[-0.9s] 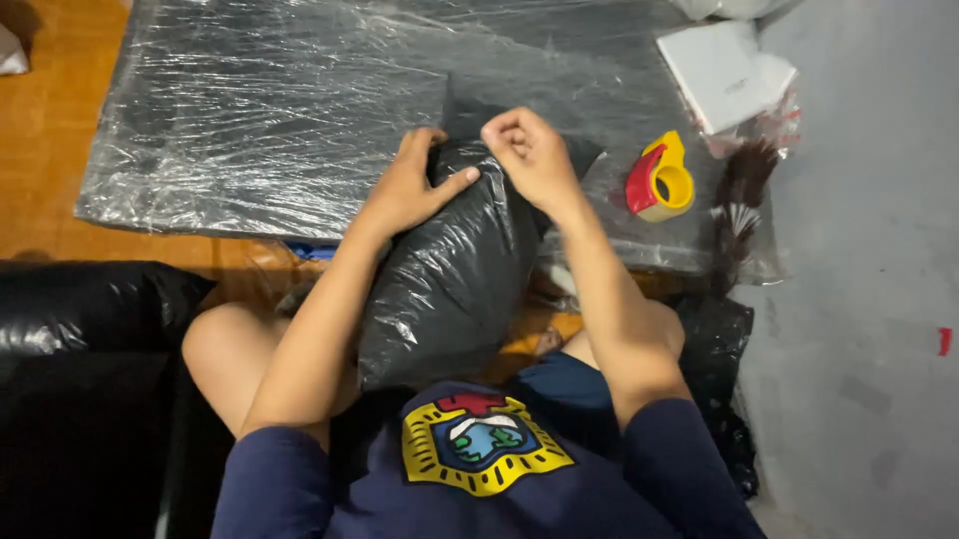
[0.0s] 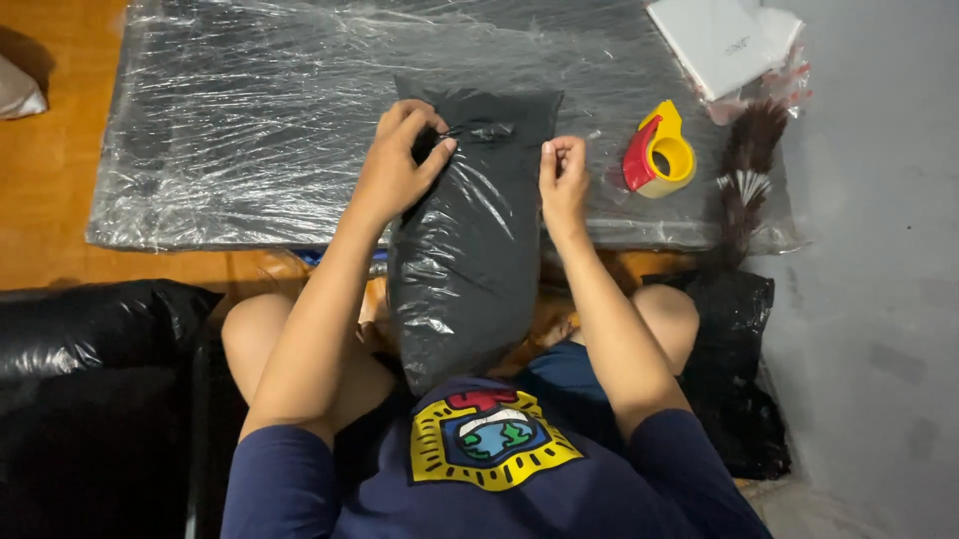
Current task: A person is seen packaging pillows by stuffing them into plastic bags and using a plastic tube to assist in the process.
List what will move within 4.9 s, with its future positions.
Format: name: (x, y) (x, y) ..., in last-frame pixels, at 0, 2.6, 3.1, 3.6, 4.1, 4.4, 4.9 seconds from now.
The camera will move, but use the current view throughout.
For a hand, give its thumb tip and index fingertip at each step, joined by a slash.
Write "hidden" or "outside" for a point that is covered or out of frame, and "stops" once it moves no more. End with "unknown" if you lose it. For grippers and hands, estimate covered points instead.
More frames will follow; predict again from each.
black plastic-wrapped pillow package: (470, 232) (421, 183) (435, 195) (424, 190) (440, 204) (457, 223) (482, 223)
left hand: (450, 149)/(442, 132) (407, 112)/(401, 108) (405, 121)/(399, 118) (401, 111)/(394, 110) (401, 122)/(396, 122) (409, 122)/(395, 126) (410, 144)/(377, 119)

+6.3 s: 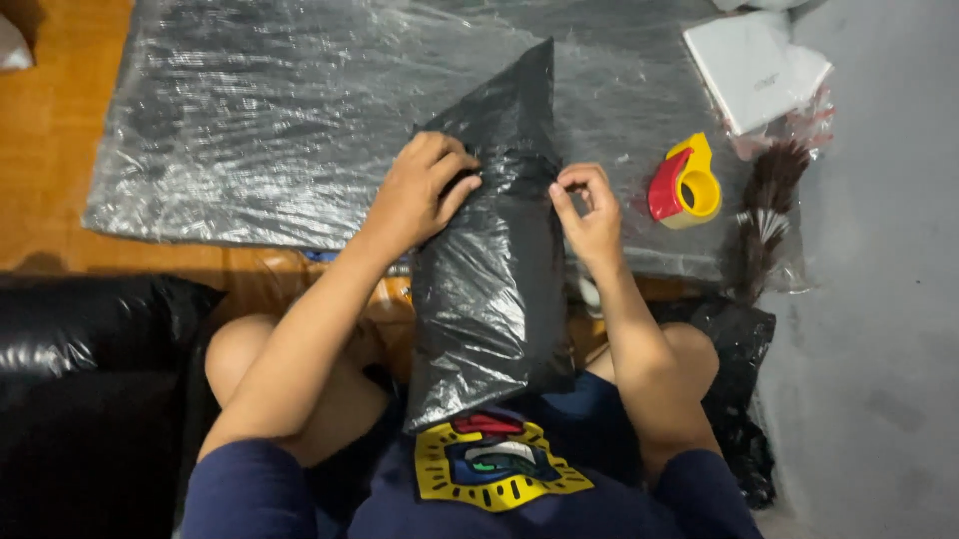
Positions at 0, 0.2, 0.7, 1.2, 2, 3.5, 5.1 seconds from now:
black plastic-wrapped pillow package: (490, 255) (487, 250) (485, 268) (487, 276) (477, 288) (431, 241) (644, 92)
left hand: (476, 178)/(475, 170) (481, 170)/(473, 173) (481, 172)/(473, 171) (473, 157)/(469, 158) (433, 147)/(436, 151) (419, 119)/(400, 99) unknown
right hand: (551, 186)/(560, 185) (562, 179)/(566, 174) (558, 176)/(566, 174) (552, 163)/(550, 165) (552, 162)/(547, 167) (512, 176)/(524, 158) (630, 182)/(664, 92)

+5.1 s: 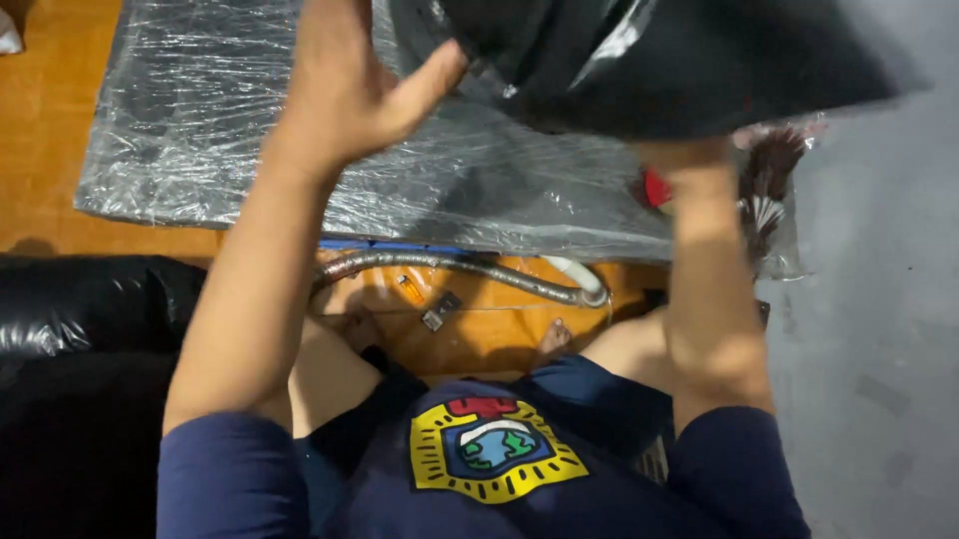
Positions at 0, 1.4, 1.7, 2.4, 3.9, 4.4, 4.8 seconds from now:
black plastic-wrapped pillow package: (629, 52) (497, 109) (496, 107) (497, 127) (482, 129) (482, 124) (500, 126)
brown feather duster: (764, 195) (764, 195) (764, 195) (779, 196) (570, 96) (604, 83) (601, 87)
right hand: (618, 144)/(650, 52) (540, 186)/(548, 183) (525, 202)/(553, 150) (750, 211)/(787, 208) (586, 166)/(588, 171) (606, 150)/(608, 147) (595, 158)/(599, 156)

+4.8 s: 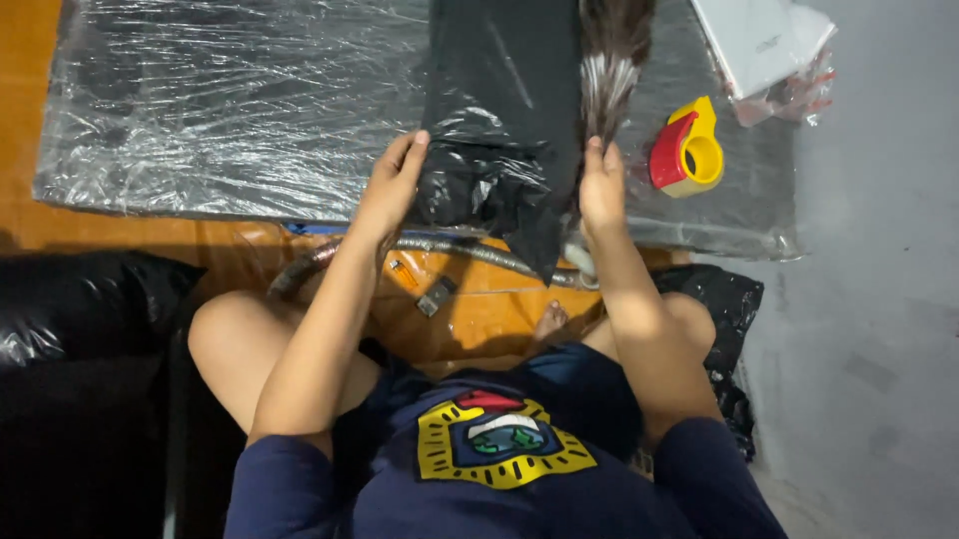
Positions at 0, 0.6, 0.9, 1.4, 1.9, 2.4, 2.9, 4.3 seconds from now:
black plastic-wrapped pillow package: (499, 112) (501, 98) (510, 111) (468, 125) (454, 131) (464, 134) (497, 142) (414, 136)
brown feather duster: (608, 75) (495, 137) (512, 98) (798, 152) (751, 222) stops
left hand: (424, 133)/(425, 135) (518, 182)/(486, 136) (525, 189)/(494, 149) (400, 144)/(406, 133) (392, 101)/(393, 102) (429, 150)/(402, 130) (429, 156)/(446, 152) (386, 197)/(406, 177)
right hand: (595, 146)/(597, 142) (597, 187)/(604, 174) (620, 184)/(623, 177) (780, 202)/(792, 214) (548, 160)/(540, 150) (496, 174)/(528, 144) (618, 247)/(626, 221) (516, 192)/(511, 177)

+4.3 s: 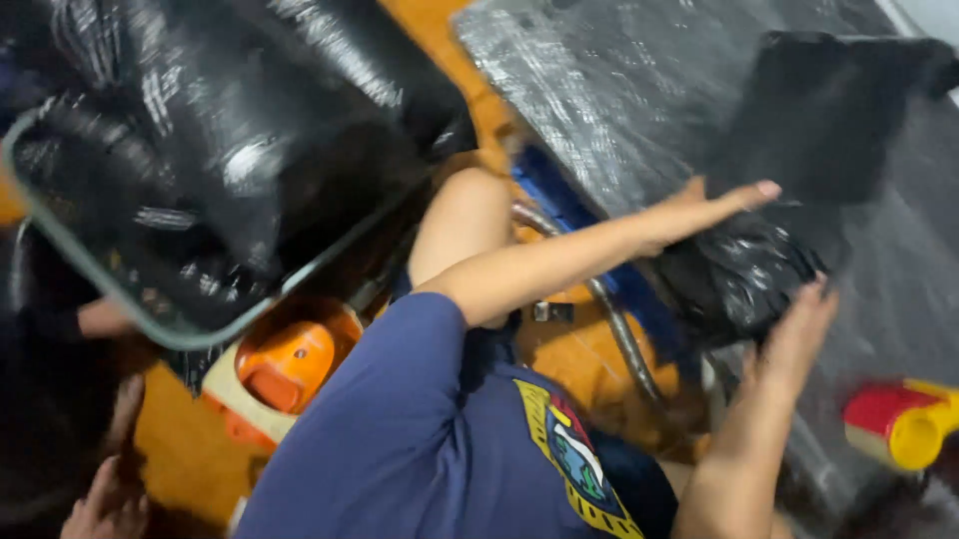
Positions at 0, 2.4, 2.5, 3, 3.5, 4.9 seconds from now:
left hand: (765, 195)/(737, 193) (355, 210)/(371, 156) (426, 221)/(447, 166) (663, 243)/(675, 206) (695, 257)/(705, 199) (74, 124)/(28, 92)
right hand: (815, 287)/(810, 272) (752, 313)/(767, 305) (754, 318)/(768, 309) (763, 326)/(778, 319) (749, 321)/(779, 313) (754, 325)/(769, 332)

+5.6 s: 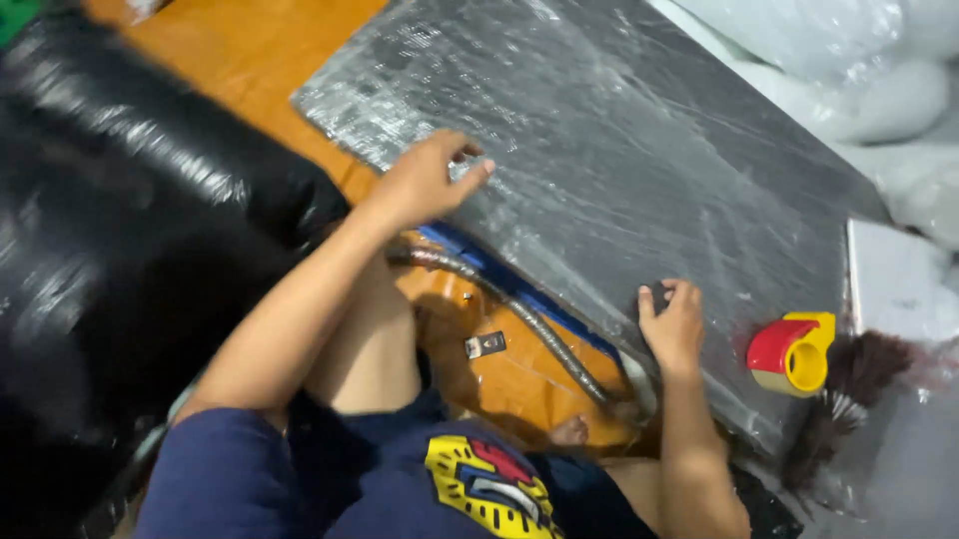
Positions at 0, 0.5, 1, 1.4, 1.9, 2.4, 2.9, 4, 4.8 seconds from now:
white pillow in clear plastic: hidden hidden hidden hidden outside (589, 4) outside outside (688, 131)
left hand: (482, 166)/(471, 158) (469, 32)/(445, 23) (489, 43)/(435, 32) (486, 64)/(440, 40) (503, 64)/(453, 44) (503, 57)/(452, 44) (496, 58)/(446, 48) (482, 74)/(433, 48) (540, 54)/(526, 77)
right hand: (645, 293)/(665, 289) (669, 192)/(672, 194) (628, 210)/(640, 214) (633, 63)/(635, 66) (574, 12)/(580, 26) outside/(594, 30) (594, 6)/(577, 20) outside (747, 272)/(743, 274)

